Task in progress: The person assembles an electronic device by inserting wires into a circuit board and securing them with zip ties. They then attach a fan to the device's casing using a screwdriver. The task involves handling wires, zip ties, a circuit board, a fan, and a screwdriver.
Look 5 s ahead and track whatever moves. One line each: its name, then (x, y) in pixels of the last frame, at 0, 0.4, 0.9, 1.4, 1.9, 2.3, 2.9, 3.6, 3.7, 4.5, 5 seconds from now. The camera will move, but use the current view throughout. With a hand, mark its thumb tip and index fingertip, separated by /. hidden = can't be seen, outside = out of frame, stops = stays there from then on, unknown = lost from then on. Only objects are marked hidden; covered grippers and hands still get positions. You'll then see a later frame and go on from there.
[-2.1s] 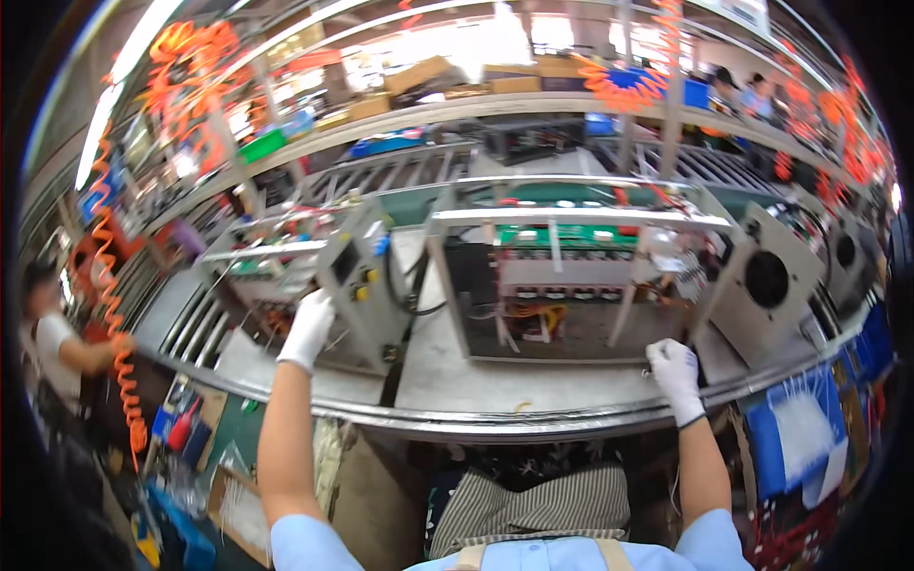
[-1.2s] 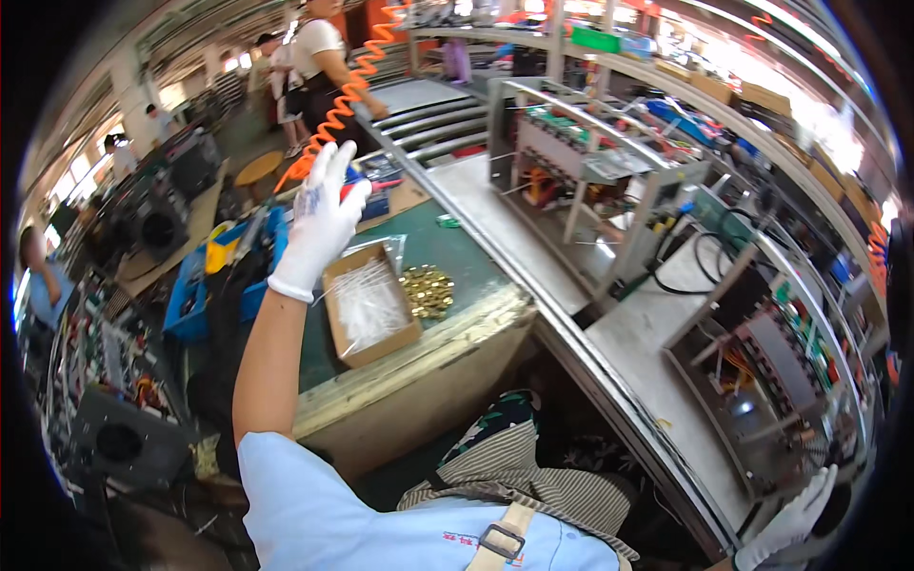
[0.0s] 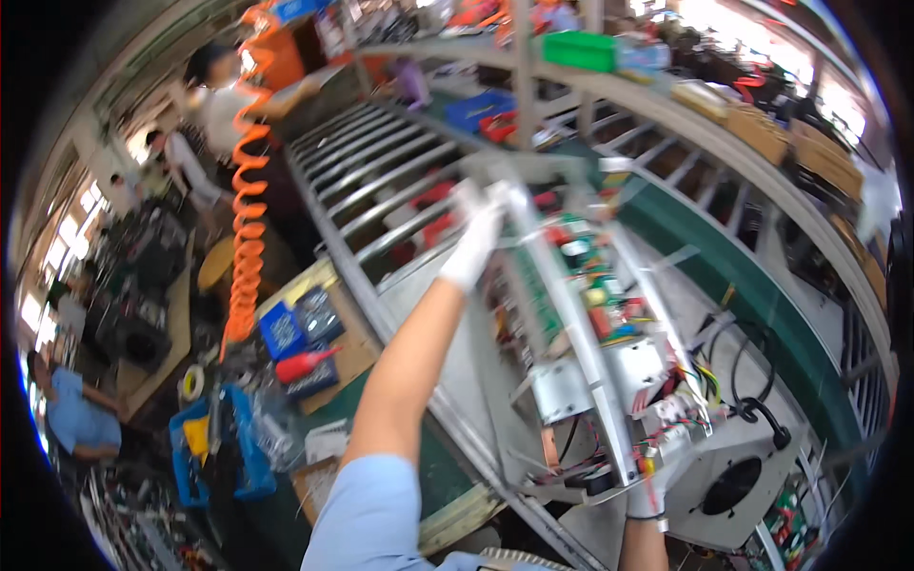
open metal chassis with circuit boards: (578, 328) (571, 326) (551, 343) (521, 331) (602, 353) (539, 329) (497, 310) (506, 298) (500, 296) (514, 294) (520, 288)
cardboard box of white zip ties: (317, 488) (317, 488) (317, 488) (317, 488) (317, 488) (317, 488) (317, 488) (317, 488) (317, 488) (353, 505) (312, 539)
left hand: (481, 188)/(473, 181) (459, 300)/(460, 280) (424, 483)/(409, 451) (486, 512)/(494, 497) (473, 450)/(484, 439) (405, 377)/(379, 341) (414, 255)/(393, 234) (497, 256)/(426, 255) (496, 256)/(425, 254) (332, 527)/(318, 522) (286, 543)/(282, 539)
right hand: (668, 433)/(656, 419) (623, 443)/(609, 431) (664, 433)/(652, 424) (582, 160)/(575, 156) (714, 224)/(710, 208) (752, 268)/(749, 260) (733, 316)/(737, 327) (707, 244)/(683, 254) (708, 254)/(686, 265) (701, 296)/(678, 307) (704, 294)/(680, 296)

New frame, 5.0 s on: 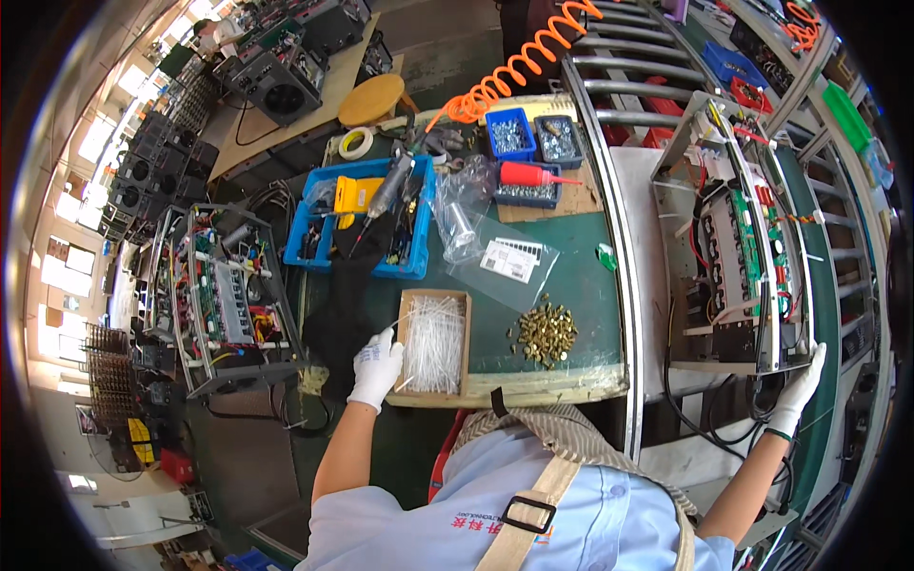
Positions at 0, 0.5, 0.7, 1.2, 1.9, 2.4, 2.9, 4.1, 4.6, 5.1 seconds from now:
clear plastic bag with white label: (508, 263) (508, 263) (508, 263) (508, 263) (505, 268) (506, 268) (505, 237) (613, 215) (617, 235) (630, 248)
left hand: (398, 339)/(392, 332) (462, 237)/(443, 203) (498, 256)/(503, 231) (480, 261)/(448, 230) (468, 257)/(457, 248) (468, 256)/(451, 230) (466, 235)/(462, 223) (609, 244)/(611, 247) (615, 257)/(613, 264) (609, 262)/(607, 266)
right hand: (822, 349)/(809, 336) (810, 424)/(821, 410) (793, 435)/(801, 418) (826, 402)/(835, 380) (699, 358)/(695, 336) (691, 366)/(687, 354) (681, 357)/(675, 347) (598, 289)/(610, 234) (629, 269)/(626, 276) (682, 238)/(680, 227)

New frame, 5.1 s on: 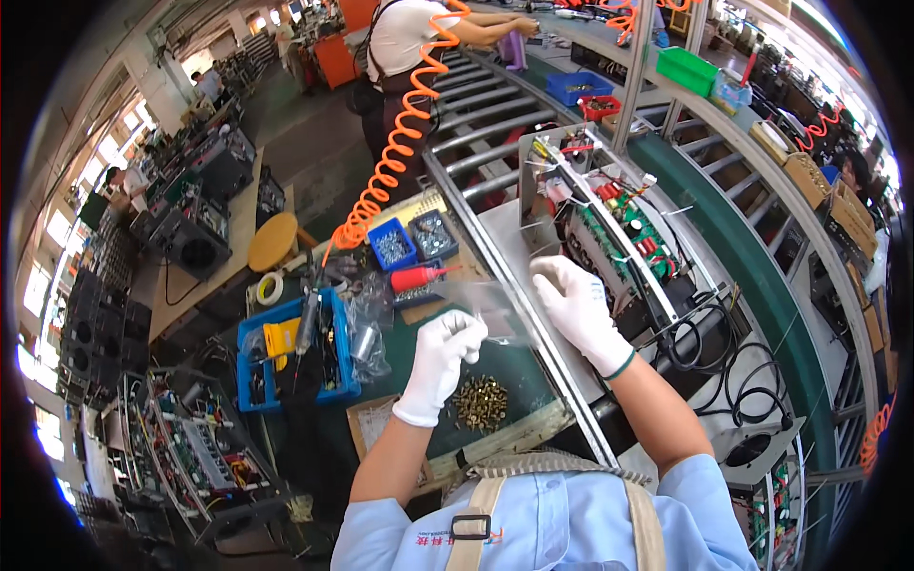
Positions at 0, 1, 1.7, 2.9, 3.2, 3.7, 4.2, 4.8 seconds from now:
clear plastic bag with white label: (488, 311) (476, 307) (471, 311) (404, 329) stops
white sheet of black stickers: hidden hidden hidden (465, 321) (472, 323) (480, 340) (554, 356) (525, 358)
white sheet of black stickers: hidden hidden hidden hidden hidden (463, 330) (403, 329) (377, 330)
left hand: (482, 328)/(483, 331) (432, 330)/(419, 308) (436, 329)/(443, 325) (436, 326)/(454, 330) (452, 337)/(458, 334) (444, 339)/(456, 330) (392, 332)/(397, 331) (375, 339)/(366, 330)
right hand: (537, 280)/(534, 272) (511, 318)/(504, 288) (495, 333)/(491, 330) (506, 330)/(497, 326) (517, 320)/(508, 310) (510, 320)/(500, 310) (579, 344)/(571, 337) (548, 345)/(542, 342)

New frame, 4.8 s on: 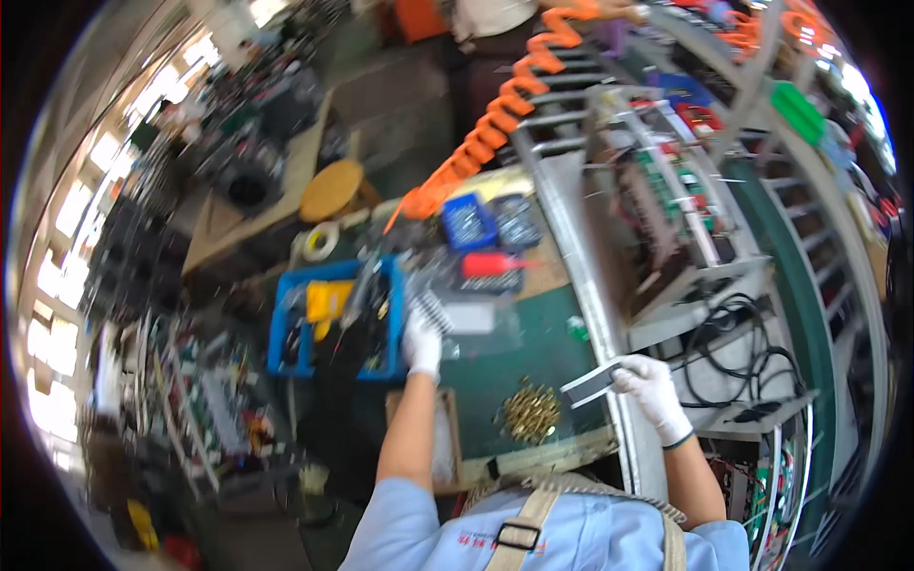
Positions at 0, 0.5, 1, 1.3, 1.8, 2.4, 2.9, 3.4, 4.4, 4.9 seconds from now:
white sheet of black stickers: (593, 383) (628, 345) (595, 376) (573, 323) (605, 338) (607, 377) (593, 344) (606, 350) (575, 326) (606, 415)
left hand: (427, 320)/(419, 308) (436, 332)/(427, 315) (505, 344)/(501, 327) (565, 335)/(568, 335) (598, 345)/(597, 346) (587, 359)/(590, 341) (589, 350)/(590, 359) (595, 347)/(595, 361) (573, 333)/(564, 309) (622, 391)/(621, 371)
right hand: (619, 375)/(613, 369) (655, 338)/(645, 328) (624, 358)/(613, 334) (626, 349)/(629, 307) (621, 389)/(626, 361) (658, 363)/(658, 306) (637, 378)/(636, 350) (645, 383)/(643, 373) (650, 387)/(654, 376) (650, 382)/(654, 352)

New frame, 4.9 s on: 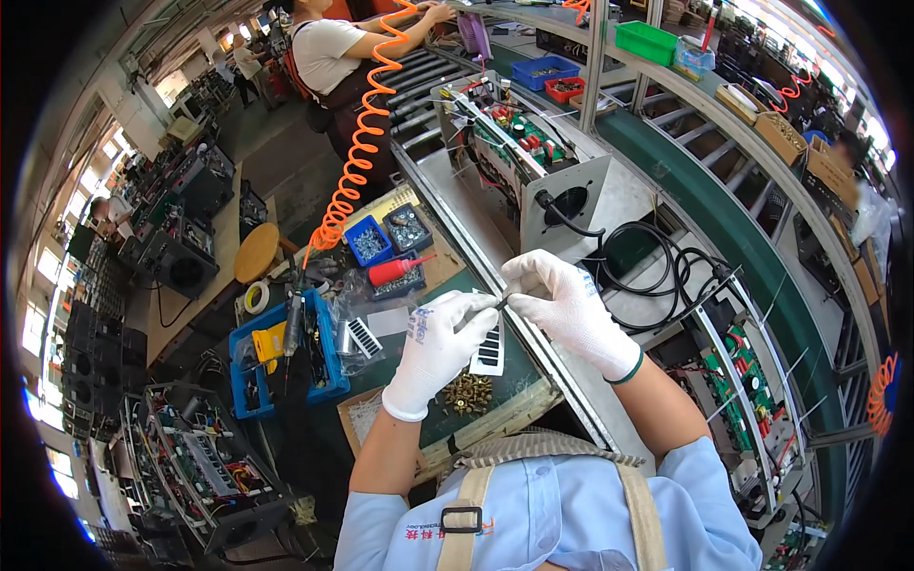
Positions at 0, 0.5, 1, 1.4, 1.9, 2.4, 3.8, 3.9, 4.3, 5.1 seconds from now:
white sheet of black stickers: (487, 343) (496, 348) (496, 345) (455, 282) (520, 163) hidden hidden hidden hidden hidden
small black sticker: (501, 303) (501, 298) (503, 288) (589, 200) (561, 176) stops
left hand: (490, 317)/(488, 303) (491, 313)/(488, 307) (493, 308)/(490, 295) (458, 257)/(464, 245) (544, 165)/(545, 159) (542, 170)/(542, 168) (544, 171)/(543, 169) (544, 171)/(543, 169) (543, 171)/(543, 170) (549, 171)/(527, 169)
right hand: (514, 302)/(509, 276) (508, 305)/(504, 299) (507, 292)/(504, 293) (595, 202)/(586, 205) (564, 179)/(556, 183) stops

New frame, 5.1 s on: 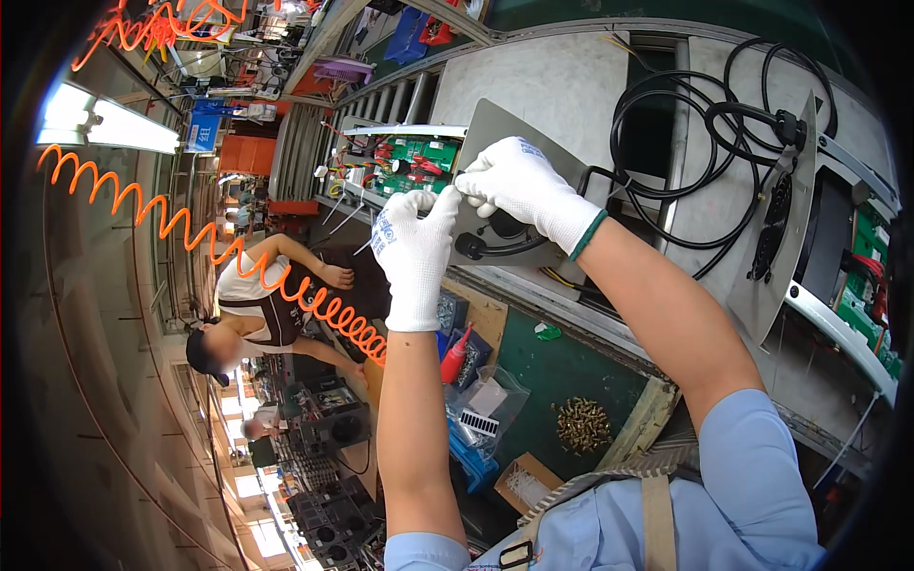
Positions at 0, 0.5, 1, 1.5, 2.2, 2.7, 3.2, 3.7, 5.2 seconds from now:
white sheet of black stickers: hidden hidden (398, 221) (496, 369) (497, 419) stops
left hand: (451, 194)/(434, 212) (449, 194)/(434, 214) (435, 229)/(428, 226) (501, 390)/(495, 388) (468, 444)/(472, 439) (432, 482)/(430, 476) (425, 483)/(424, 475) (410, 433)/(412, 430) (443, 476)/(439, 471)
right hand: (463, 185)/(473, 194) (464, 185)/(500, 204) (492, 198)/(494, 208) (514, 365)/(513, 334) (492, 404)/(491, 387) (414, 429)/(405, 433) (458, 458)/(451, 452) (460, 411)/(452, 409) (420, 416)/(405, 409)

